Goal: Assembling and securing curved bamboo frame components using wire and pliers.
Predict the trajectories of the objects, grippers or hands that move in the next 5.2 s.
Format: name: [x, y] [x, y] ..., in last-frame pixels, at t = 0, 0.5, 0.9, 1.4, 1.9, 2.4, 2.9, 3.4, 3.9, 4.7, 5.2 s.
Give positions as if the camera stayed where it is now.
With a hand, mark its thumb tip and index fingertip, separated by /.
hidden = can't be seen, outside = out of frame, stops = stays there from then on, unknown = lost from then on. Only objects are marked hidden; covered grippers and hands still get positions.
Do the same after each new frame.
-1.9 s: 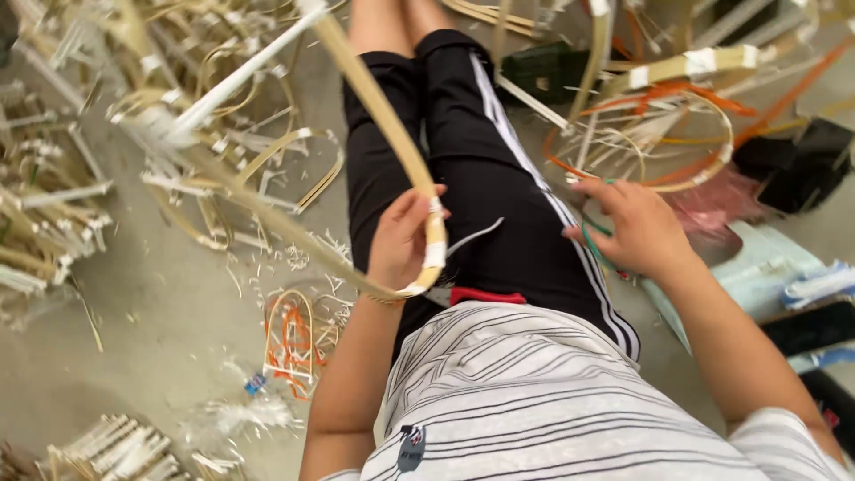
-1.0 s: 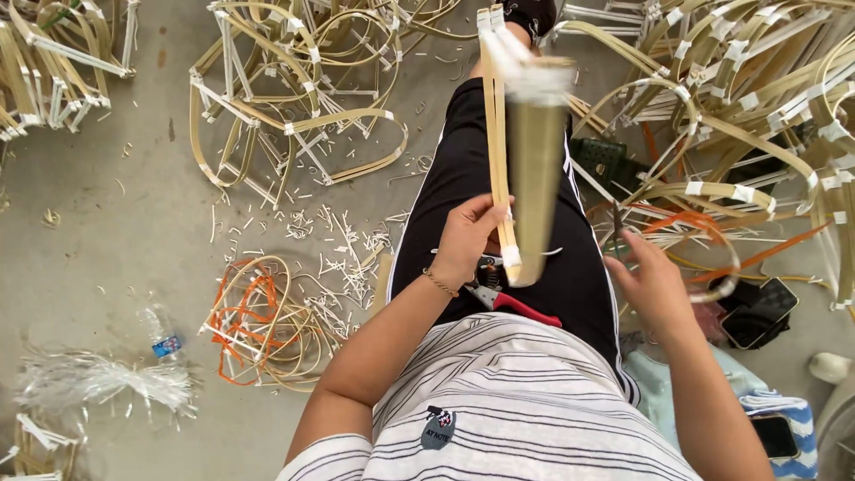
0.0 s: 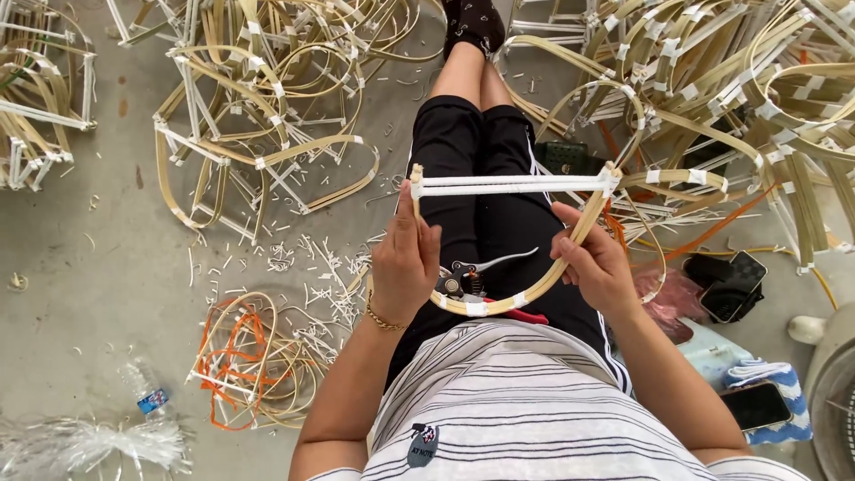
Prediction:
U-shaped bamboo frame: [510, 238] [547, 217] [219, 107] [251, 79] hidden hidden hidden hidden hidden hidden hidden
U-shaped bamboo frame: hidden hidden hidden [634, 125] [501, 139] [549, 174] [503, 192] [492, 203] [484, 220] [560, 237] [250, 106]
left hand: [432, 225]/[405, 186] [435, 257]/[434, 228] [268, 141]/[252, 130] [403, 215]/[404, 204] [422, 198]/[426, 186] [414, 218]/[403, 193] [416, 213]/[419, 208] [422, 215]/[422, 204] [424, 219]/[434, 216] [485, 306]/[471, 269] [328, 175]/[308, 154]
right hand: [566, 244]/[556, 212] [604, 215]/[601, 197] [642, 194]/[649, 178] [632, 136]/[652, 126] [543, 223]/[526, 212] [544, 234]/[540, 195] [517, 296]/[525, 278] [538, 259]/[536, 224] [533, 282]/[528, 244] [575, 224]/[568, 184] [644, 195]/[650, 187]

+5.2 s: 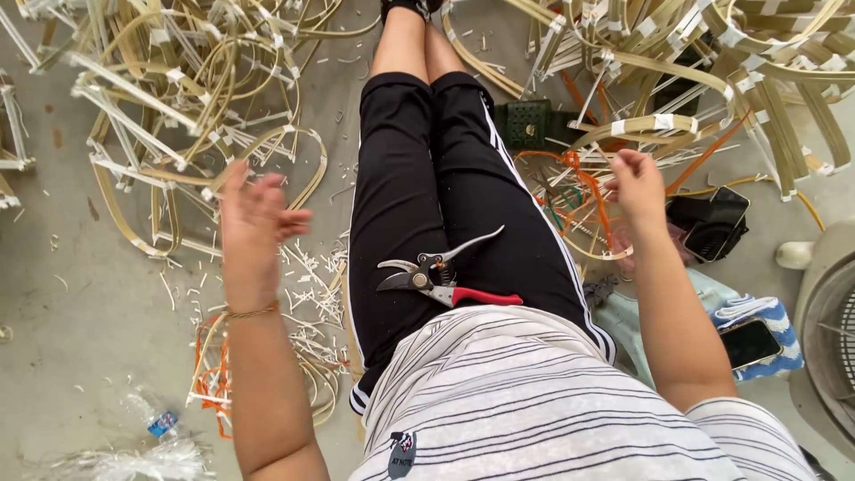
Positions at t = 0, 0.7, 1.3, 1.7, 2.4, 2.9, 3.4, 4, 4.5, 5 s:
red-handled pruning shears: [438, 283] [438, 283] [438, 283] [438, 283] [438, 283] [438, 283] [438, 283] [445, 279] [454, 257] [476, 248]
U-shaped bamboo frame: hidden [410, 185] [386, 208] [430, 190] [445, 235] [434, 245] [405, 255] [326, 357] [331, 373] [358, 387]
left hand: [272, 191]/[248, 168] [386, 219]/[381, 200] [348, 213]/[342, 188] [349, 229]/[332, 202] [374, 209]/[356, 189] [353, 204]/[360, 207] [328, 184]/[350, 194] [374, 250]/[398, 264] [363, 241]/[388, 256] [401, 256]/[406, 268]
right hand: [613, 160]/[617, 150] [478, 283]/[458, 274] [498, 275]/[485, 237] [525, 214]/[516, 183] [542, 207]/[518, 204] [540, 245]/[530, 231] [517, 252]/[499, 241] [481, 286]/[468, 242] [490, 279]/[468, 225] [499, 298]/[490, 279]

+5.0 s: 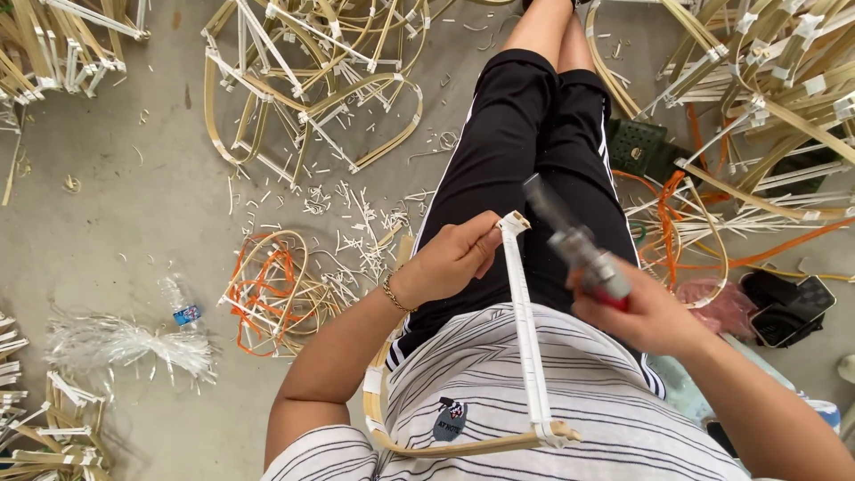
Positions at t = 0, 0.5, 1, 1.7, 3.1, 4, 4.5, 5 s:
red-handled pruning shears: [580, 251] [590, 237] [561, 264] [515, 251] [524, 261] stops
green-handled scissors: hidden hidden hidden hidden [699, 118] [674, 122] stops
orange plastic string: [668, 207] [668, 207] [668, 207] [668, 207] [724, 74] [640, 147] [773, 235] [161, 257]
U-shaped bamboo frame: [461, 347] [461, 345] [462, 344] [403, 227] [340, 34] hidden hidden hidden
U-shaped bamboo frame: [679, 238] [679, 238] [679, 238] [679, 238] outside [417, 92] [770, 155] [608, 90]
left hand: [501, 233]/[497, 247] [502, 235]/[498, 253] [506, 234]/[508, 254] [380, 152]/[405, 152] [551, 195]/[560, 186] [350, 104]/[367, 125] [593, 243]/[615, 222] [63, 240]/[73, 253]
right hand: [580, 309]/[577, 287] [579, 314]/[566, 271] [577, 319]/[563, 248] [549, 288]/[544, 235] [820, 271]/[826, 242] [733, 224]/[712, 235] [611, 343]/[595, 319] [612, 134]/[628, 103]

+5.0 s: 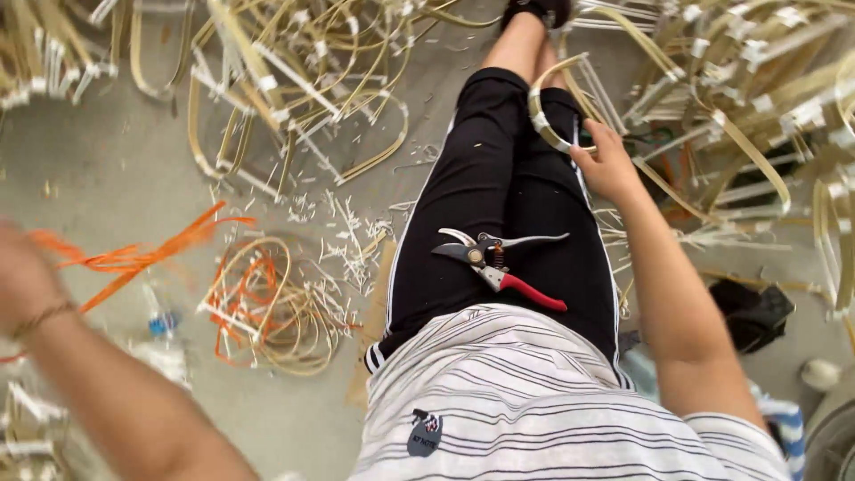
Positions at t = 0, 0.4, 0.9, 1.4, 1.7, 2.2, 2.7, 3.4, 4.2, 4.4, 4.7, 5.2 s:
orange plastic string: [134, 257] [217, 309] stops
U-shaped bamboo frame: [572, 110] [544, 127] [525, 118] [536, 188] [505, 214] [516, 185] [532, 184] [585, 220] [299, 44] hidden hidden hidden
U-shaped bamboo frame: hidden hidden hidden hidden hidden hidden hidden [736, 174] [736, 174] [700, 169] [703, 174] [533, 168]
left hand: [28, 237]/[38, 252] [403, 178]/[409, 181] [443, 169]/[444, 148] [442, 172]/[438, 152] [446, 172]/[447, 155] [434, 142]/[437, 127] [440, 159]/[438, 136] [521, 294]/[508, 242] [406, 145]/[405, 134] [431, 177]/[431, 169] [481, 190]/[477, 175] [504, 169]/[519, 137]
right hand: [576, 150]/[590, 123] [557, 191]/[555, 180] [563, 235]/[609, 168] [571, 247]/[580, 233] [558, 256]/[570, 244] [563, 257]/[577, 216] [582, 236]/[589, 212] [600, 220]/[586, 206] [735, 193]/[789, 178] [723, 210]/[761, 193] [729, 202]/[766, 184] [602, 257]/[650, 229]

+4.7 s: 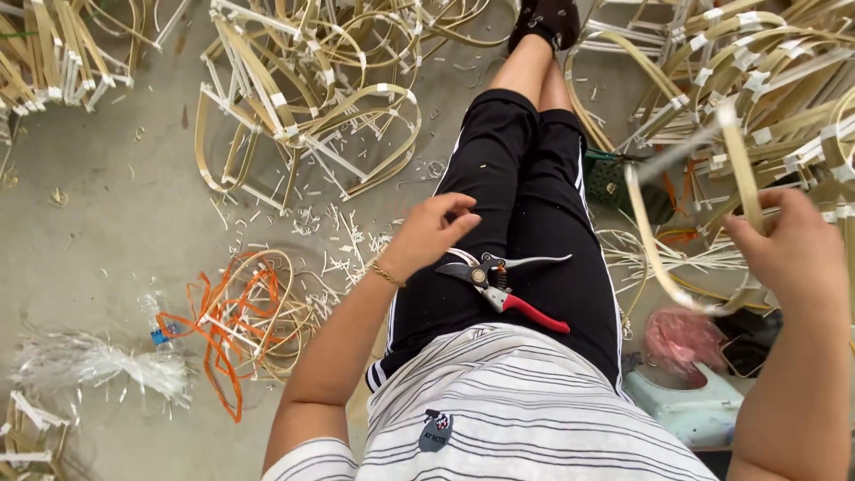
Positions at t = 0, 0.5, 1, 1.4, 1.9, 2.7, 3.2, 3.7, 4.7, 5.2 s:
red-handled pruning shears: [497, 286] [497, 286] [497, 286] [497, 286] [497, 286] [497, 286] [497, 286] [497, 286] [603, 235] [545, 273]
U-shaped bamboo frame: [695, 214] [526, 221] [513, 223] [606, 199] [713, 206] [757, 215] [637, 230] [602, 223] [447, 322] [458, 335]
left hand: [475, 219]/[471, 203] [498, 200]/[511, 168] [505, 196]/[508, 198] [509, 202]/[509, 210] [522, 231]/[504, 247] [520, 258]/[524, 215] [512, 179]/[508, 151] [500, 175]/[504, 157] [484, 226]/[502, 197] [498, 234]/[511, 217]
right hand: [724, 226]/[760, 208] [597, 291]/[645, 267] [575, 304]/[625, 285] [614, 279]/[650, 266] [670, 257]/[717, 243] [673, 247]/[695, 213] [643, 280]/[637, 276] [604, 297]/[624, 291] [582, 296]/[576, 272] [561, 320]/[563, 306]

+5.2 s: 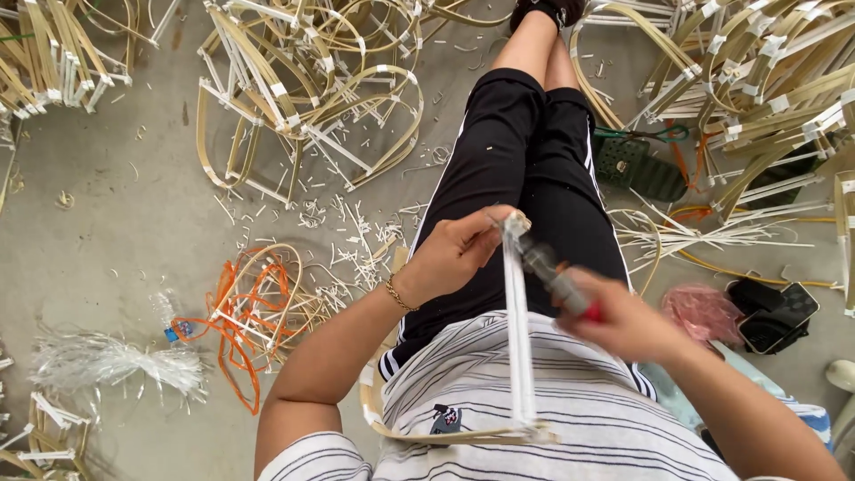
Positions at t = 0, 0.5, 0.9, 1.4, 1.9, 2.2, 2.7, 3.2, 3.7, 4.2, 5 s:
red-handled pruning shears: [550, 273] [560, 272] [550, 268] [521, 262] [533, 270] stops
U-shaped bamboo frame: [454, 347] [457, 347] [458, 343] [275, 82] outside outside outside outside hidden hidden hidden
U-shaped bamboo frame: hidden hidden hidden hidden hidden outside [561, 152] [559, 214] [548, 194] [612, 204] [677, 233]
left hand: [500, 236]/[514, 218] [499, 244]/[513, 236] [500, 243]/[511, 236] [278, 87]/[297, 94] [395, 184]/[400, 178] [481, 201]/[492, 203] [479, 149]/[515, 168] [460, 205]/[468, 239] [495, 195]/[498, 172] [486, 201]/[492, 171] [516, 258]/[512, 215]
right hand: [566, 322]/[568, 306] [575, 329]/[560, 256] [555, 311]/[547, 260] [536, 298]/[540, 239] [824, 168]/outside [781, 184]/[786, 186] [574, 275]/[561, 257] [638, 240]/[618, 216] [640, 256]/[651, 224] [669, 252]/[667, 226] [648, 237]/[666, 186]

